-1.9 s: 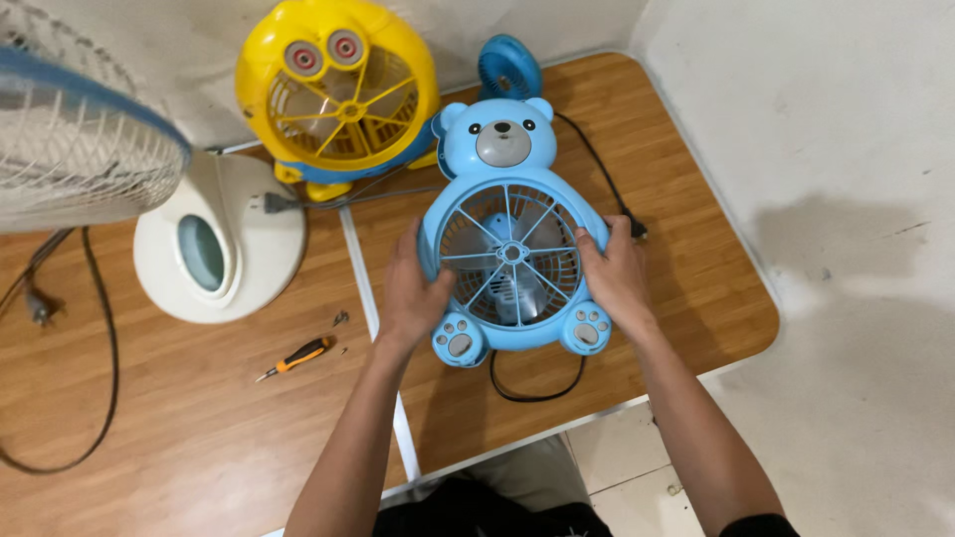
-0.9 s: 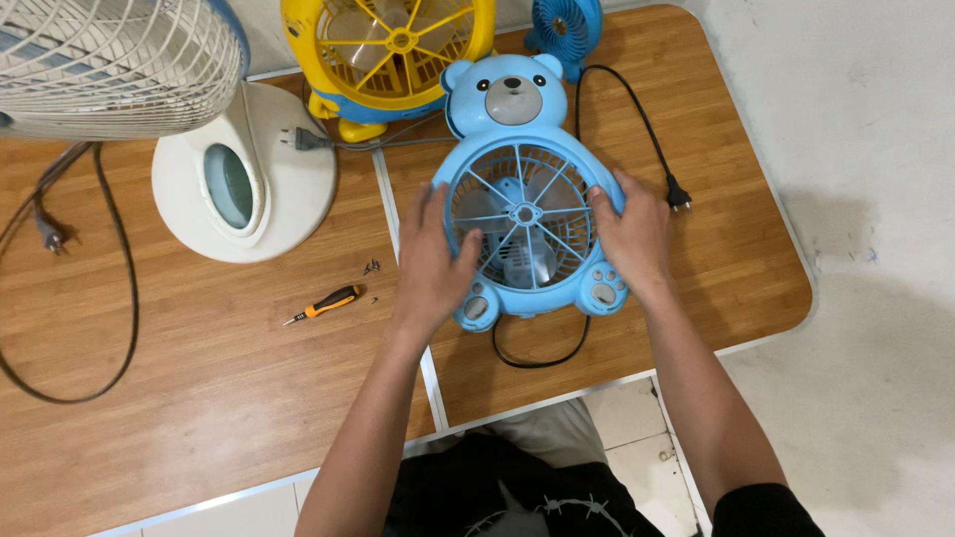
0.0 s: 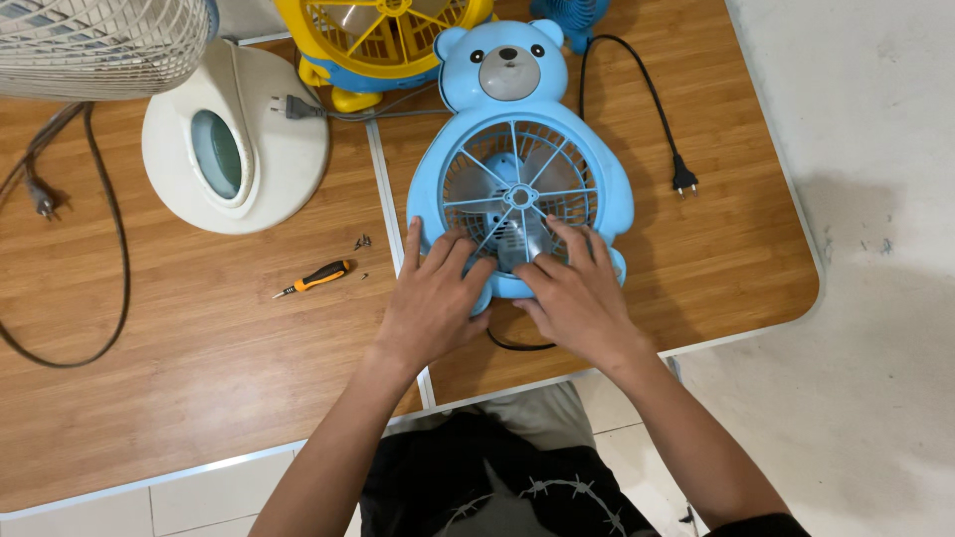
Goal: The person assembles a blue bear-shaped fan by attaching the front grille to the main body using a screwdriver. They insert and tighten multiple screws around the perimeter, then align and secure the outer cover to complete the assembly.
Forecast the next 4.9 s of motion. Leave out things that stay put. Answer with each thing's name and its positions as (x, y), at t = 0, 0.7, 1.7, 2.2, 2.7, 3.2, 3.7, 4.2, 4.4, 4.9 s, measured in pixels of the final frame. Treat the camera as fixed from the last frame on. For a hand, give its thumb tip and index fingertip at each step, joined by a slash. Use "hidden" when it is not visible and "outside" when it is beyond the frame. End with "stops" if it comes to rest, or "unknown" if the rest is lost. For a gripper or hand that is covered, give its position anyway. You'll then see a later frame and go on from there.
blue bear-shaped fan: (519, 175) (525, 171) (529, 171) (534, 172) (534, 178) (537, 205) (534, 202) (528, 219) (531, 222) (536, 212)
left hand: (480, 316)/(486, 263) (497, 261)/(492, 220) (459, 196)/(421, 167) (474, 151)/(464, 106) (473, 158)/(464, 115) (494, 126)/(441, 106) (500, 119)/(464, 131) (502, 96)/(457, 118) (505, 93)/(461, 116) (479, 115)/(448, 135)
right hand: (520, 304)/(521, 273) (560, 240)/(580, 203) (608, 186)/(640, 160) (587, 136)/(588, 121) (586, 142)/(595, 127) (574, 83)/(582, 90) (562, 83)/(568, 106) (551, 78)/(559, 104) (546, 75)/(550, 103) (575, 98)/(584, 116)

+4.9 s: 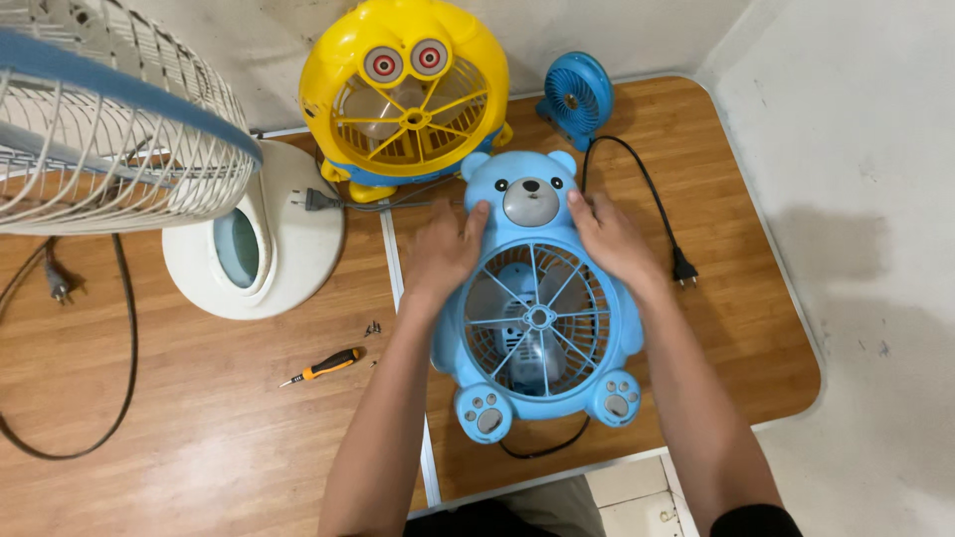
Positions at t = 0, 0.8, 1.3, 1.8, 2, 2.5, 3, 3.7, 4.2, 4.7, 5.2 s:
blue bear-shaped fan: (537, 295) (530, 281) (532, 272) (532, 251) (534, 245) (534, 246) (536, 248) (532, 245) (535, 241) (532, 248) (529, 268)
left hand: (481, 208)/(450, 222) (484, 245)/(450, 251) (477, 288)/(432, 286) (471, 268)/(432, 263) (472, 270)/(420, 254) (469, 287)/(439, 274) (472, 290)/(445, 282) (477, 296)/(444, 277) (478, 289)/(437, 228) (468, 244)/(443, 215) (470, 260)/(440, 253)
right hand: (572, 193)/(580, 204) (586, 222)/(590, 242) (603, 266)/(621, 281) (604, 248)/(620, 262) (591, 254)/(628, 231) (477, 398)/(490, 314) (469, 380)/(487, 317) (465, 375)/(487, 321) (597, 244)/(626, 213) (605, 240)/(609, 214) (599, 252)/(605, 230)

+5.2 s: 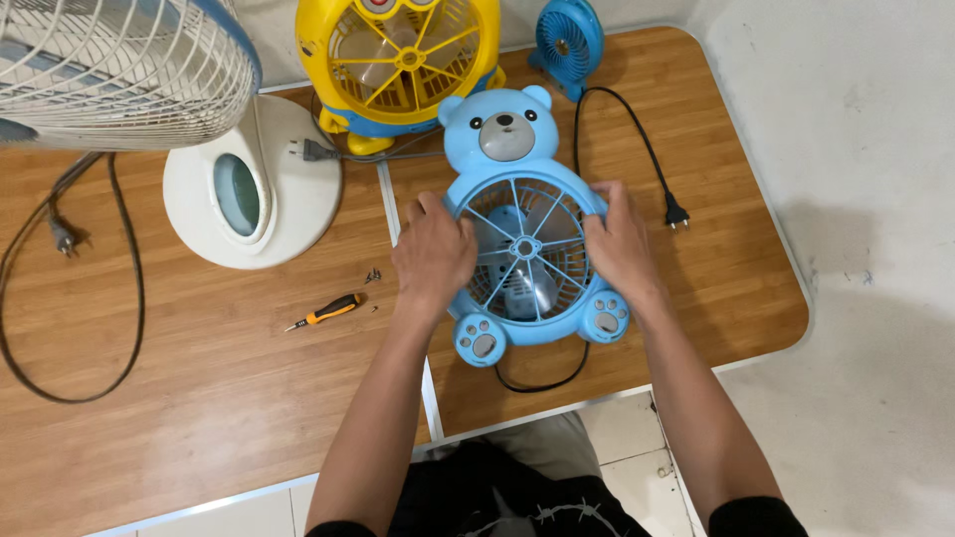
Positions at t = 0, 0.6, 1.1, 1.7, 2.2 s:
blue bear-shaped fan: (522, 227) (521, 231) (543, 201) (569, 183) (619, 195)
left hand: (463, 217)/(435, 211) (461, 210)/(434, 223) (476, 211)/(453, 189) (491, 217)/(484, 171) (510, 219)/(516, 178)
right hand: (591, 210)/(598, 190) (581, 200)/(591, 215) (630, 230)/(641, 183) (644, 224)/(678, 186) (642, 252)/(752, 134)

